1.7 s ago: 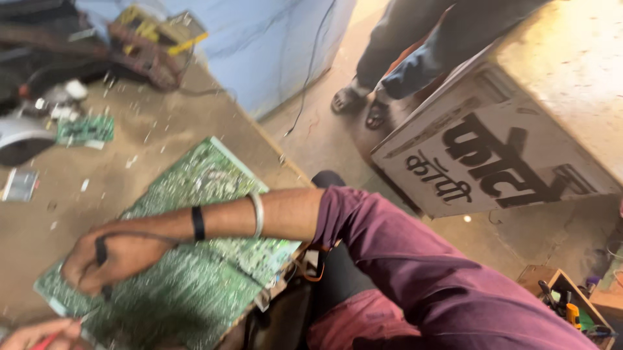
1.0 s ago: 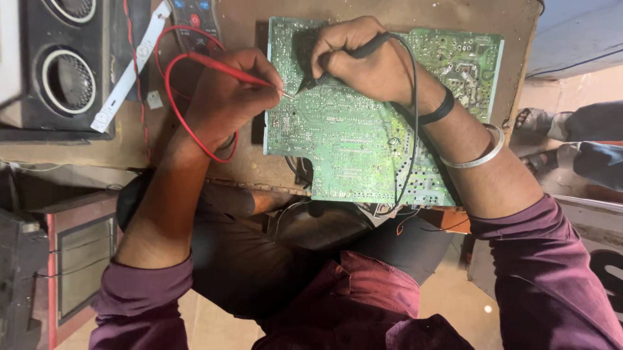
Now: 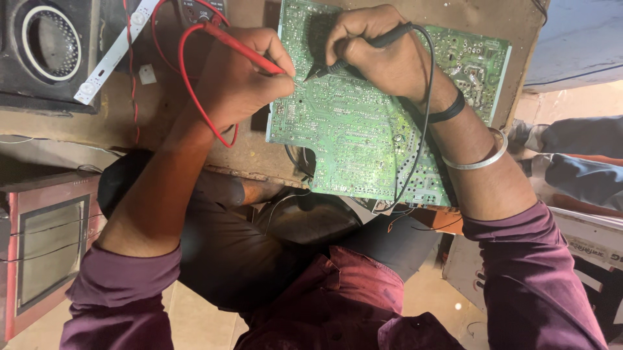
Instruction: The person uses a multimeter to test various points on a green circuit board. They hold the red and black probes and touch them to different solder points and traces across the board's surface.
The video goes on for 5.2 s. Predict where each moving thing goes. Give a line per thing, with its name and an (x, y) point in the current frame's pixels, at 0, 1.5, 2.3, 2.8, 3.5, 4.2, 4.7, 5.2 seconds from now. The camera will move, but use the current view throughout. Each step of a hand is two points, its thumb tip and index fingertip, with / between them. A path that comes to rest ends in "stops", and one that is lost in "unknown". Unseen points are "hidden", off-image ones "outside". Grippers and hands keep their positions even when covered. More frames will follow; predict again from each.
right hand: (345, 48)/(333, 59) (327, 86)/(325, 75) (325, 84)/(324, 76) (324, 84)/(326, 76) (327, 88)/(327, 77) (325, 86)/(327, 76) (322, 85)/(327, 74) (322, 84)/(326, 70)

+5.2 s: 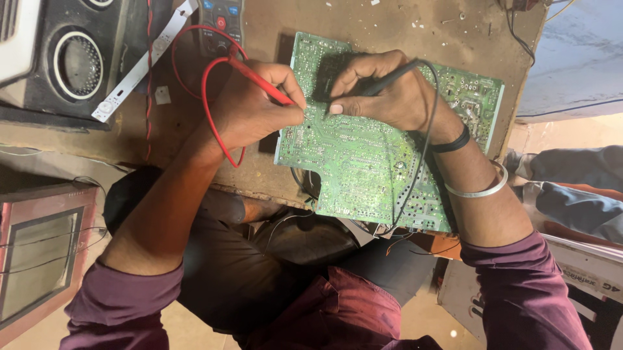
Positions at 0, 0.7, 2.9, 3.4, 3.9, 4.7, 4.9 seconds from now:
red multimeter probe: (262, 84) (252, 76) hidden hidden hidden (228, 63) (224, 61)
black multimeter probe: (378, 86) (364, 95) (364, 71) (360, 74) (356, 77) (362, 76) (364, 76)
right hand: (335, 110)/(339, 97) (326, 122)/(324, 99) (331, 106)/(328, 83) (330, 108)/(328, 86) (326, 112)/(324, 89) (332, 110)/(328, 86) (334, 109)/(331, 87)

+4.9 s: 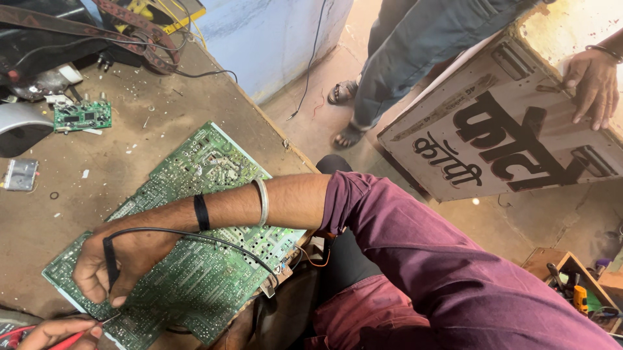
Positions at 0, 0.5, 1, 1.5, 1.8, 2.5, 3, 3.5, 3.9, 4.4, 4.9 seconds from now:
red multimeter probe: (68, 341) outside outside outside outside outside outside stops

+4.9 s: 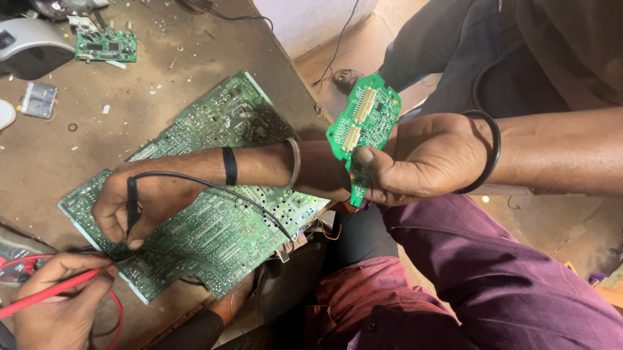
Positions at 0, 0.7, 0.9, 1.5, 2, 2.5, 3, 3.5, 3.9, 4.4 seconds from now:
red multimeter probe: (56, 290) (43, 311) (72, 301) (65, 320) (50, 327) (70, 325) (180, 290) (146, 282) (113, 276) (183, 274)
black multimeter probe: (132, 206) (120, 228) (143, 255) (261, 234) (261, 231) (262, 217) (274, 234) (282, 232) stops
left hand: (113, 272)/(107, 267) (116, 280)/(110, 274) (116, 278)/(104, 291) (113, 298)/(99, 301) (104, 294)/(93, 295) (106, 294)/(94, 292) (202, 265)/(190, 260) (168, 272)/(157, 262) (143, 274)/(131, 263) (208, 262)/(206, 254)
right hand: (138, 251)/(119, 241) (124, 270)/(114, 262) (132, 292)/(115, 281) (259, 271)/(234, 214) (274, 280)/(237, 214) (242, 224)/(235, 204) (253, 246)/(246, 233) (261, 247)/(254, 236) (265, 246)/(254, 236) (258, 249)/(249, 238)

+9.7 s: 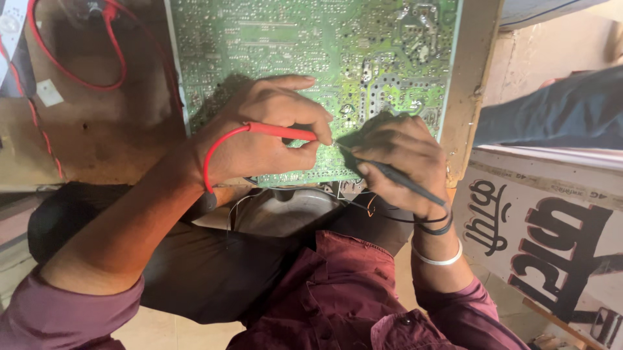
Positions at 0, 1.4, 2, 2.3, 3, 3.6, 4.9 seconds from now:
red multimeter probe: (284, 132) (288, 134) (290, 131) (290, 131) (227, 57) (261, 85) (265, 85)
black multimeter probe: (401, 179) (437, 128) (446, 121) (434, 121) (432, 125) (430, 125) (455, 115)
left hand: (316, 150)/(319, 142) (325, 155)/(332, 144) (324, 153)/(332, 143) (326, 149)/(332, 141) (279, 51)/(277, 27) (305, 81)/(308, 59) (308, 82)/(310, 64)
right hand: (358, 167)/(364, 158) (398, 107)/(404, 96) (402, 100)/(409, 88) (392, 104)/(398, 93) (391, 108)/(396, 88) (388, 106)/(394, 90) (408, 91)/(416, 79)

